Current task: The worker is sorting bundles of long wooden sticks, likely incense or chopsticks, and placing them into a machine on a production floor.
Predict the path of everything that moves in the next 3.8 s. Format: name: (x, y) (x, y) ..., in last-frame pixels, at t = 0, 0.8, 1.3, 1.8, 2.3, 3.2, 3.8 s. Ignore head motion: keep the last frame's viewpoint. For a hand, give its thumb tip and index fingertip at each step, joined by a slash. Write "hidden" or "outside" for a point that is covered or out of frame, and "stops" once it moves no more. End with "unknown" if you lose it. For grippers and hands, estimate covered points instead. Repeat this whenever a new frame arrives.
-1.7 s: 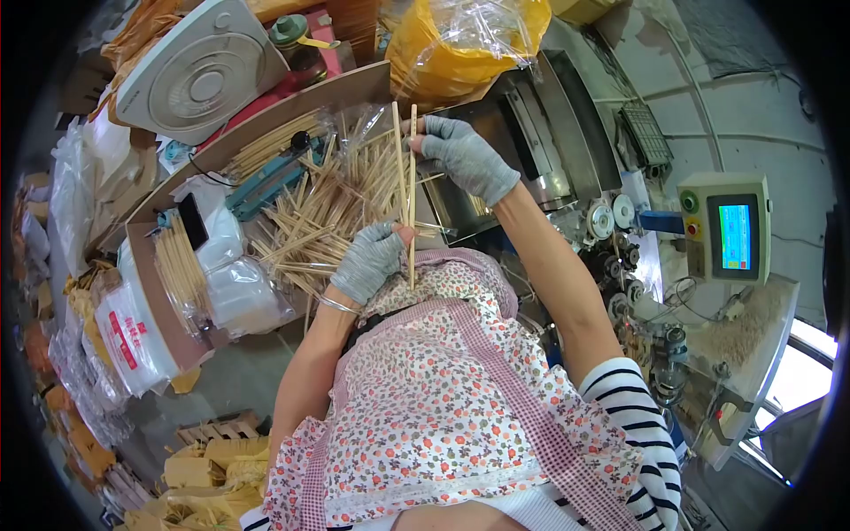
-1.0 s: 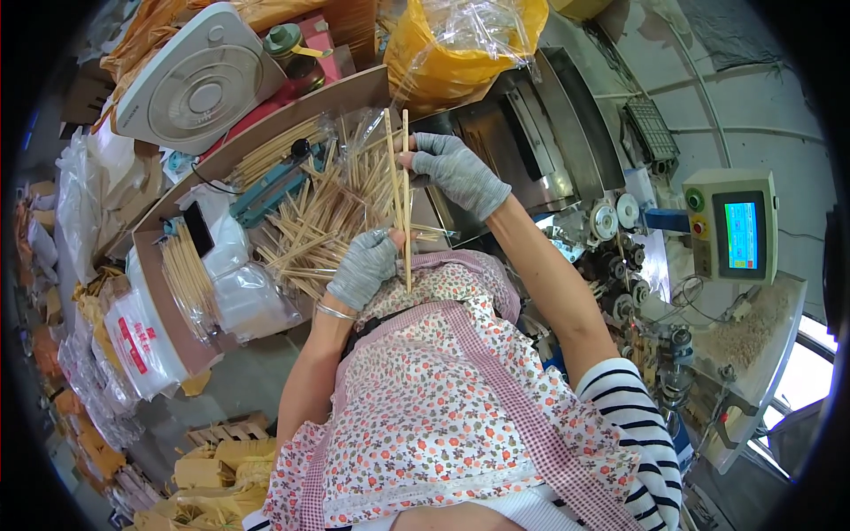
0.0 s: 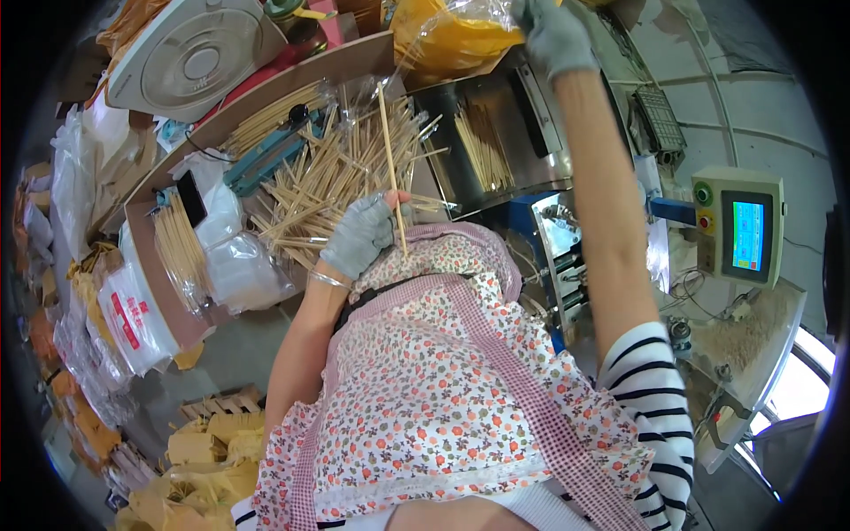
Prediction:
bunch of bare wooden chopsticks: (392, 170) (459, 208) (418, 137) (398, 160) (361, 20) (521, 21) (438, 233)
plastic-wrapped chopstick pair: hidden (409, 154) (357, 116) (322, 119) (344, 89) (413, 19) (329, 149)
clear plastic wrappers: hidden hidden hidden hidden (325, 112) (272, 178) (325, 111)
left hand: (392, 195)/(408, 199) (496, 248)/(489, 250) (340, 138)/(358, 132) (321, 114)/(344, 117) (339, 144)/(357, 161) (278, 167)/(288, 174) (288, 109)/(317, 94)
right hand: outside (418, 155)/(420, 171) (416, 161)/(414, 170) (395, 188)/(396, 204) (346, 28)/(339, 50) outside (407, 218)/(384, 193)

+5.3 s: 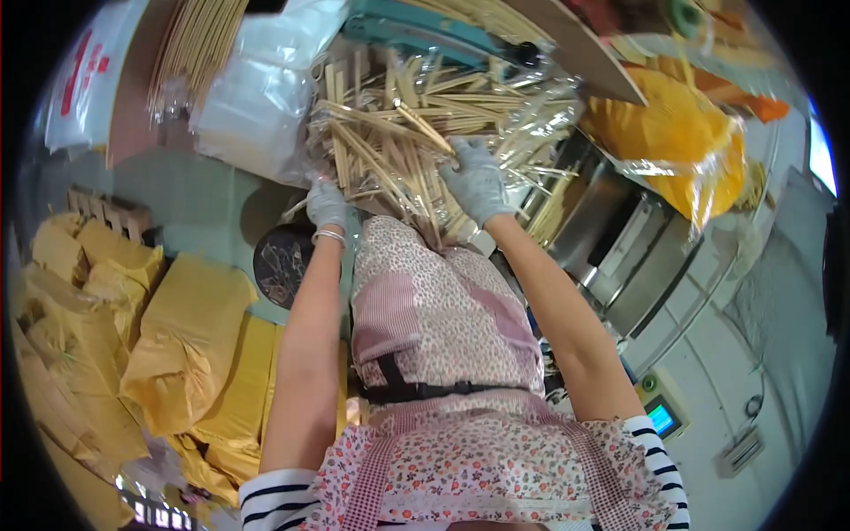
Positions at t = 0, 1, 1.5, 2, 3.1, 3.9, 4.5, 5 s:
bunch of bare wooden chopsticks: (461, 179) (730, 257) (767, 347) (755, 345) (764, 372) (622, 266) (699, 287) (671, 274)
clear plastic wrappers: (316, 186) (518, 100) (684, 273) (650, 311) (657, 259) (533, 304) (571, 287) (572, 259)
plastic-wrapped chopstick pair: (428, 131) (641, 170) (738, 317) (715, 330) (718, 232) (622, 195) (658, 216) (654, 169)
plastic-wrapped chopstick: hidden hidden hidden hidden hidden (623, 237) (681, 262) (682, 204)
left hand: (329, 172)/(330, 178) (528, 122)/(540, 97) (668, 318)/(660, 300) (640, 338)/(613, 331) (639, 283)/(618, 290) (551, 261)/(543, 310) (585, 298)/(575, 304) (574, 283)/(560, 294)
right hand: (451, 166)/(458, 146) (714, 244)/(708, 239) (782, 331)/(772, 324) (767, 339)/(763, 318) (784, 376)/(787, 361) (654, 227)/(642, 221) (721, 263)/(707, 252) (648, 292)/(651, 281)

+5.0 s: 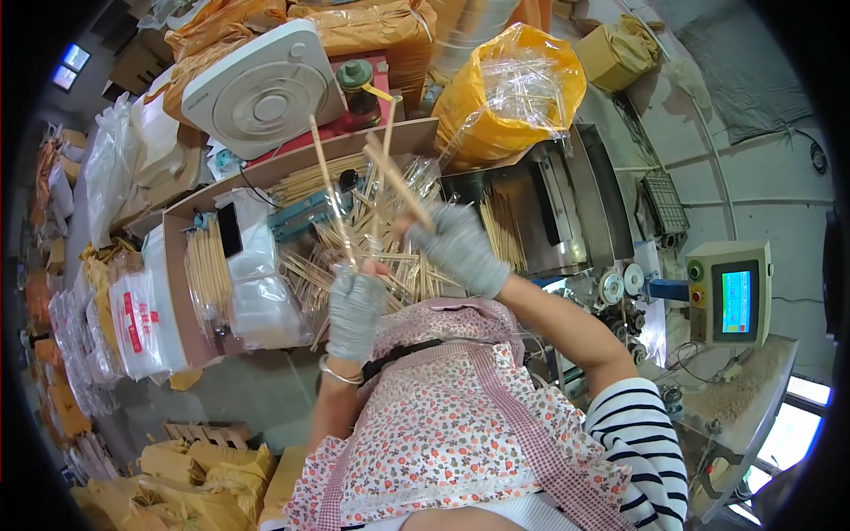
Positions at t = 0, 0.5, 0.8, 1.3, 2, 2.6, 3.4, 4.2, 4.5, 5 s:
bunch of bare wooden chopsticks: (414, 202) (540, 223) (557, 279) (547, 258) (414, 232) (491, 136) (482, 172) (440, 309) (440, 314) (421, 249)
clear plastic wrappers: (352, 259) (298, 320) (300, 303) (338, 269) (266, 252) (389, 269) (380, 281) (378, 219) (382, 222) (354, 247)
plastic-wrapped chopstick pair: (332, 192) (320, 225) (317, 237) (312, 251) (218, 228) (380, 220) (377, 206) (305, 166) (310, 174) (323, 166)
plastic-wrapped chopstick pair: hidden hidden hidden (375, 275) (317, 241) (430, 216) (428, 212) (370, 220) (363, 231) (374, 251)
left hand: (369, 267)/(383, 279) (308, 335)/(316, 333) (317, 299)/(316, 307) (351, 261)/(350, 267) (276, 234)/(277, 234) (405, 280)/(399, 252) (407, 297)/(403, 302) (371, 242)/(389, 232) (377, 258)/(385, 247) (380, 259)/(390, 253)
right hand: (409, 226)/(407, 220) (553, 219)/(533, 213) (555, 292)/(543, 287) (528, 260)/(536, 267) (397, 260)/(399, 240) (457, 128)/(459, 139) (456, 160)/(442, 166) (420, 328)/(392, 321) (423, 333)/(393, 324) (412, 261)/(404, 232)

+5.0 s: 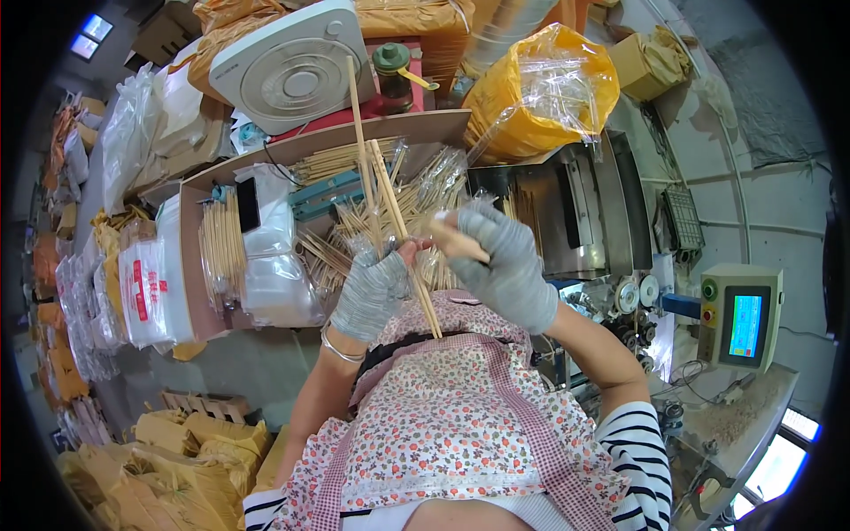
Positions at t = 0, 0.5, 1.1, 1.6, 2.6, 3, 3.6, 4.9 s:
bunch of bare wooden chopsticks: (458, 243) (445, 203) (533, 217) (516, 165) (502, 191) (529, 141) (611, 138) (590, 153)
clear plastic wrappers: (385, 232) (388, 236) (396, 273) (422, 275) (426, 297) (434, 303) (345, 265) (446, 235)
plastic-wrapped chopstick pair: (361, 146) (379, 149) (326, 186) (347, 198) (384, 221) (389, 223) hidden (414, 148)
plastic-wrapped chopstick pair: (405, 239) (413, 245) (342, 215) (468, 194) (438, 191) (464, 198) (540, 152) (522, 177)
left hand: (411, 247)/(421, 242) (416, 250)/(424, 240) (389, 266)/(405, 271) (449, 289)/(447, 283) (433, 292)/(439, 311) (431, 303)/(429, 319) (319, 260)/(330, 277) (444, 228)/(463, 238)
right hand: (447, 254)/(443, 223) (426, 233)/(428, 212) (526, 177)/(517, 195) (491, 148)/(480, 157) (473, 198)/(455, 189) (500, 133)/(489, 134) (606, 98)/(605, 105) (588, 110)/(587, 115)

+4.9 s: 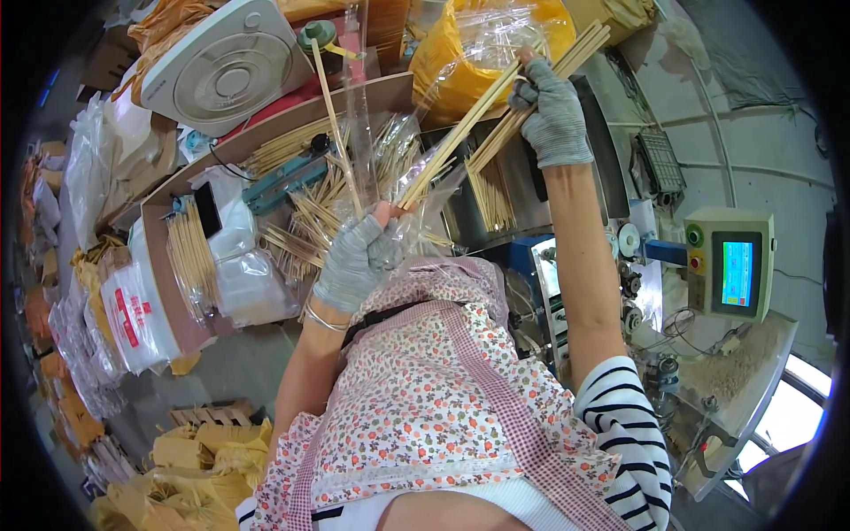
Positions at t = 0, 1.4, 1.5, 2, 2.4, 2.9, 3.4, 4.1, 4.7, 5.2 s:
bunch of bare wooden chopsticks: (538, 98) (595, 168) (564, 191) (482, 195) (485, 188) stops
clear plastic wrappers: (385, 212) outside hidden hidden hidden hidden hidden hidden hidden hidden
plastic-wrapped chopstick pair: (336, 126) outside hidden hidden hidden hidden hidden hidden hidden hidden
bunch of wooden chopsticks: hidden hidden hidden hidden hidden (401, 200) (413, 144) (404, 132) (536, 183) (381, 221)
plastic-wrapped chopstick pair: hidden hidden hidden hidden hidden hidden hidden hidden (344, 261) (361, 258)
clear plastic wrappers: hidden hidden hidden hidden hidden hidden hidden (366, 215) (314, 288) (332, 301)
left hand: (381, 205)/(405, 212) outside outside (394, 77)/(380, 78) (302, 97)/(293, 100) (357, 247)/(352, 238) (391, 216)/(390, 211) (379, 221)/(388, 235) (327, 291)/(333, 302) (342, 299)/(348, 303)
right hand: (529, 52)/(529, 58) (596, 142)/(584, 145) (554, 170)/(549, 174) (489, 196)/(502, 189) (427, 218)/(430, 214) (399, 181)/(402, 180) (411, 95)/(416, 97) (384, 153)/(383, 156) (550, 84)/(534, 84) (390, 198)/(375, 214)

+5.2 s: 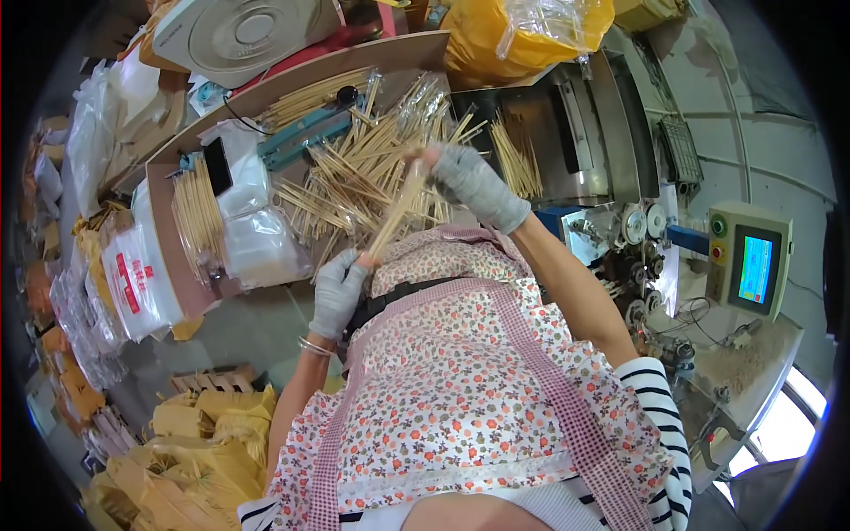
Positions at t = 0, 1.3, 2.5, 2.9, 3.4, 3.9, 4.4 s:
bunch of wooden chopsticks: (422, 173) (600, 82) (431, 160) (429, 157) (461, 174) (445, 211) (417, 198)
plastic-wrapped chopstick pair: (396, 212) (524, 32) (390, 188) (396, 186) hidden hidden hidden
clear plastic wrappers: (359, 259) (316, 230) (371, 197) (370, 194) (221, 275) (318, 268) (322, 174)
plastic-wrapped chopstick: hidden hidden hidden hidden hidden (394, 207) (365, 181)
left hand: (370, 257)/(375, 262) (299, 251)/(309, 246) (394, 206)/(404, 200) (400, 205)/(406, 209) (251, 283)/(247, 272) (320, 260)/(327, 260) (334, 159)/(355, 154)
right hand: (436, 148)/(415, 166) (615, 32)/(588, 28) (386, 133)/(375, 138) (397, 124)/(392, 140) (426, 134)/(428, 135) (405, 215)/(408, 202) (383, 200)/(390, 204)

